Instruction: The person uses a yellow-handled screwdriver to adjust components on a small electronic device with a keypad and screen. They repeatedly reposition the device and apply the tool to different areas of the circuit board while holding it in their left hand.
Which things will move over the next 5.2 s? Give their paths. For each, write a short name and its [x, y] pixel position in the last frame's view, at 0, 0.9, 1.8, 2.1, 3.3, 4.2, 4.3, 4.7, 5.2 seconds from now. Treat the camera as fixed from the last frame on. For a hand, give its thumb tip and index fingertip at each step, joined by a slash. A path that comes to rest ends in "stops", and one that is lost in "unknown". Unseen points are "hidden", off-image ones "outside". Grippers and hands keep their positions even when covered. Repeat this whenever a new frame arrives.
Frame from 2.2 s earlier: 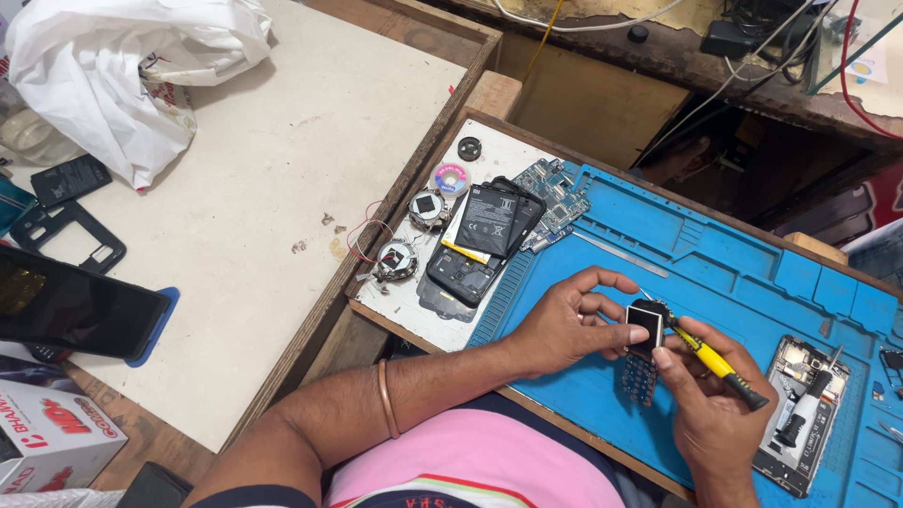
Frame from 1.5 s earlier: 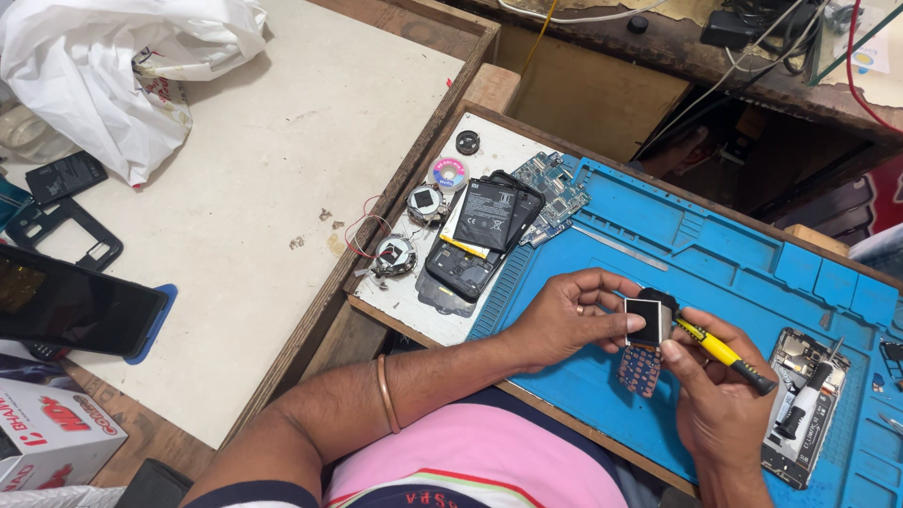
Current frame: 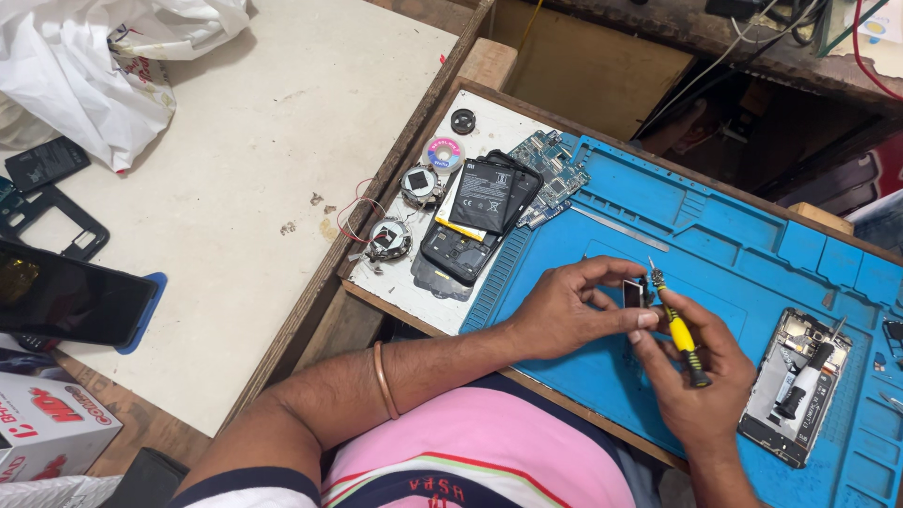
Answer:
keypad phone circuit board with screen: [635, 310] [645, 317] [641, 318] [639, 318] [632, 315] [629, 294] [626, 287] [623, 278] [622, 278]
yellow and black screwdriver: [679, 330] [701, 323] [700, 328] [697, 328] [680, 319] [686, 325] [691, 325] [712, 348] [698, 351]
left hand: [638, 323]/[638, 277] [633, 305]/[637, 293] [635, 301]/[638, 297] [635, 299]/[636, 297] [628, 299]/[626, 298] [620, 271]/[623, 274] [617, 266]/[616, 268] [611, 256]/[611, 259] [611, 257]/[611, 260]
right hand: [640, 334]/[669, 294] [663, 323]/[675, 293] [665, 320]/[667, 299] [661, 323]/[664, 302] [652, 311]/[641, 299] [653, 316]/[646, 302] [661, 318]/[658, 300] [696, 337]/[683, 315] [680, 332]/[671, 316]

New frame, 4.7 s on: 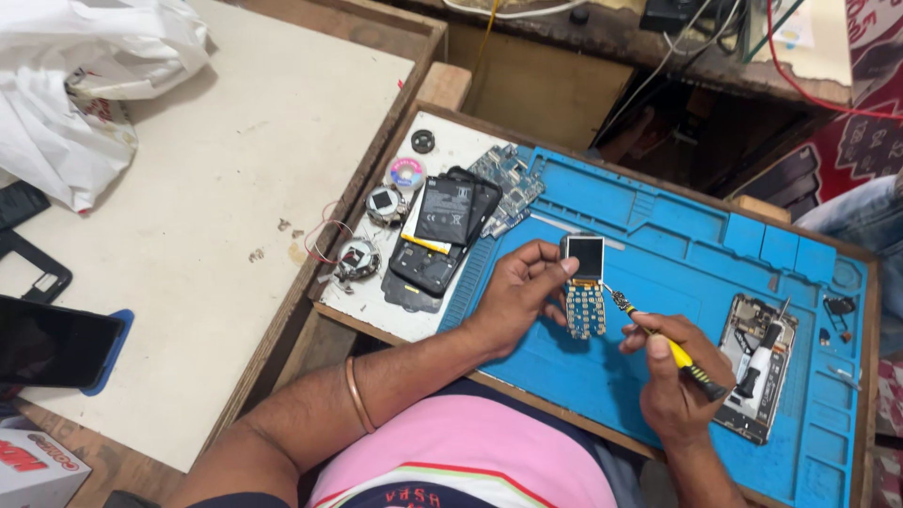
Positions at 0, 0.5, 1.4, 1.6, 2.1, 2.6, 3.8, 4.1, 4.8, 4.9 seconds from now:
yellow and black screwdriver: [667, 346] [656, 349] [654, 349] [657, 353] [658, 350] [662, 348] [656, 347] stops
right hand: [652, 336]/[640, 316] [638, 333]/[629, 318] [636, 334]/[626, 322] [637, 333]/[626, 322] [640, 335]/[628, 323] [647, 332]/[634, 322] [642, 335]/[630, 322] [642, 333]/[630, 320] [629, 339]/[620, 327] [632, 337]/[622, 324]

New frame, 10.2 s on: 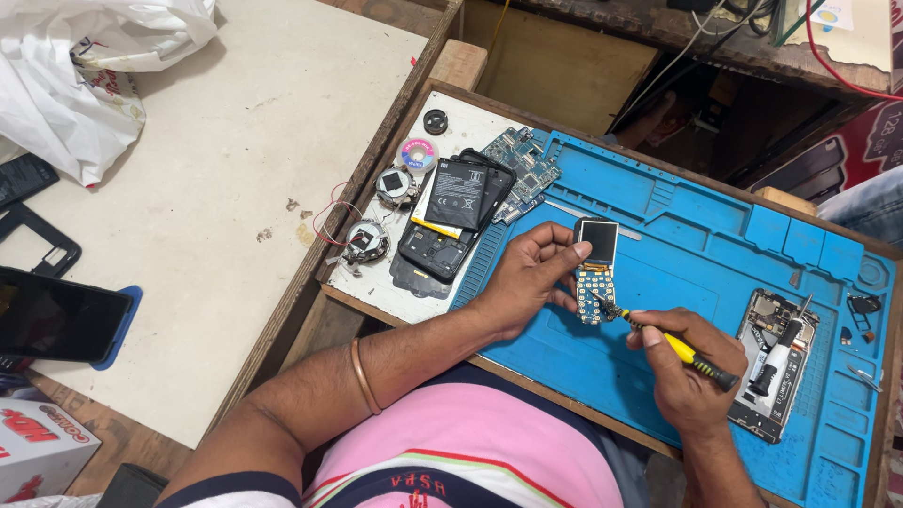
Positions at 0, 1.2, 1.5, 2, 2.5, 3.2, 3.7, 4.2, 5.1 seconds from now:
keypad phone circuit board with screen: [594, 270] [617, 309] [615, 308] [614, 306] [612, 300] [613, 298] [614, 295] [615, 295] [606, 296]
yellow and black screwdriver: [670, 341] [666, 312] [668, 311] [666, 314] [662, 314] [660, 317] [663, 317] [661, 318] [638, 323]
left hand: [584, 248]/[585, 252] [612, 294]/[619, 292] [608, 289]/[621, 287] [605, 295]/[621, 266] [601, 283]/[609, 263] [604, 282]/[608, 274] [605, 290]/[610, 276] [606, 287]/[607, 280] [604, 285]/[603, 281]
right hand: [649, 325]/[638, 314] [645, 305]/[642, 291] [644, 304]/[642, 290] [638, 312]/[642, 294] [638, 309]/[637, 292] [635, 309]/[634, 298] [640, 303]/[632, 300] [635, 303]/[624, 304] [609, 321]/[605, 319]

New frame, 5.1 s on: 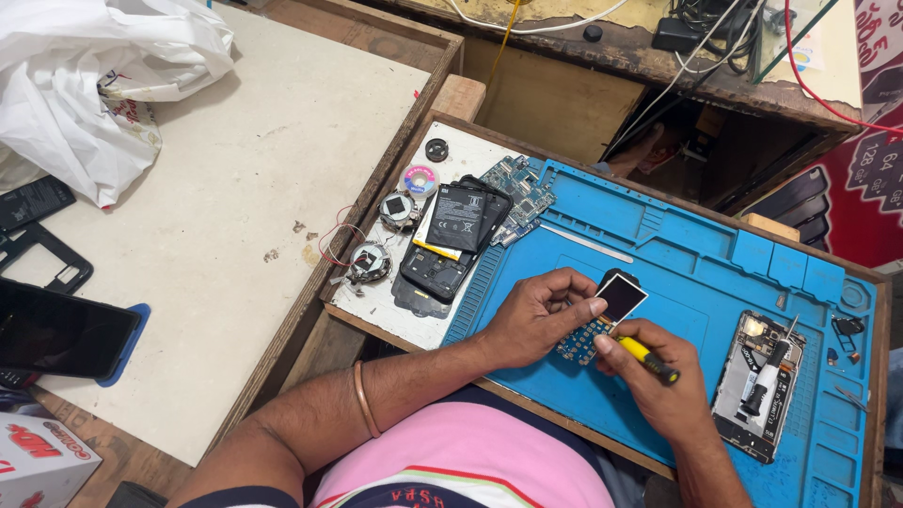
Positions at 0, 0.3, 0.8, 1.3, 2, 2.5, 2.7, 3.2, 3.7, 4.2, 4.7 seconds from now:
keypad phone circuit board with screen: [601, 319] [602, 319] [600, 318] [600, 315] [607, 311] [582, 268] stops
yellow and black screwdriver: [632, 346] [629, 351] [636, 346] [639, 349] [645, 347] [660, 344] [640, 348] [635, 349] [641, 347] stops
left hand: [598, 308]/[597, 305] [598, 311]/[598, 304] [597, 308]/[600, 304] [598, 304]/[599, 299] [601, 311]/[602, 313] [574, 268]/[577, 271] [575, 270]/[579, 268] [574, 273]/[578, 267] [576, 275]/[578, 269] [579, 278]/[580, 270] [583, 283]/[580, 270]
right hand: [604, 344]/[600, 342] [602, 347]/[597, 351] [610, 340]/[603, 341] [610, 341]/[604, 342] [617, 335]/[606, 339] [653, 341]/[653, 314] [623, 345]/[627, 318] [622, 343]/[620, 321] [625, 340]/[622, 318] [629, 341]/[623, 319] [634, 341]/[629, 319]

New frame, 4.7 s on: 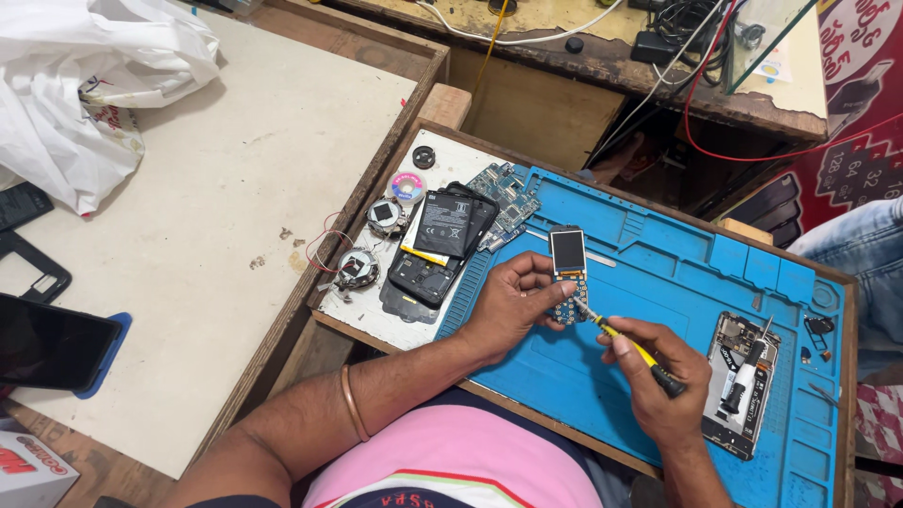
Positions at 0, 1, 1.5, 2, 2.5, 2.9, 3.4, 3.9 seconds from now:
keypad phone circuit board with screen: [569, 275] [568, 278] [599, 333] [591, 327] stops
yellow and black screwdriver: [632, 349] [653, 353] [633, 337] stops
left hand: [569, 286]/[566, 274] [565, 283]/[567, 277] [594, 342]/[597, 336] [584, 320]/[586, 317] [584, 319]/[590, 311] [587, 325]/[596, 318] [585, 317]/[592, 316] [585, 316]/[587, 318]
right hand: [619, 343]/[614, 322] [644, 339]/[632, 327] [613, 330]/[607, 337] [612, 330]/[603, 325] stops

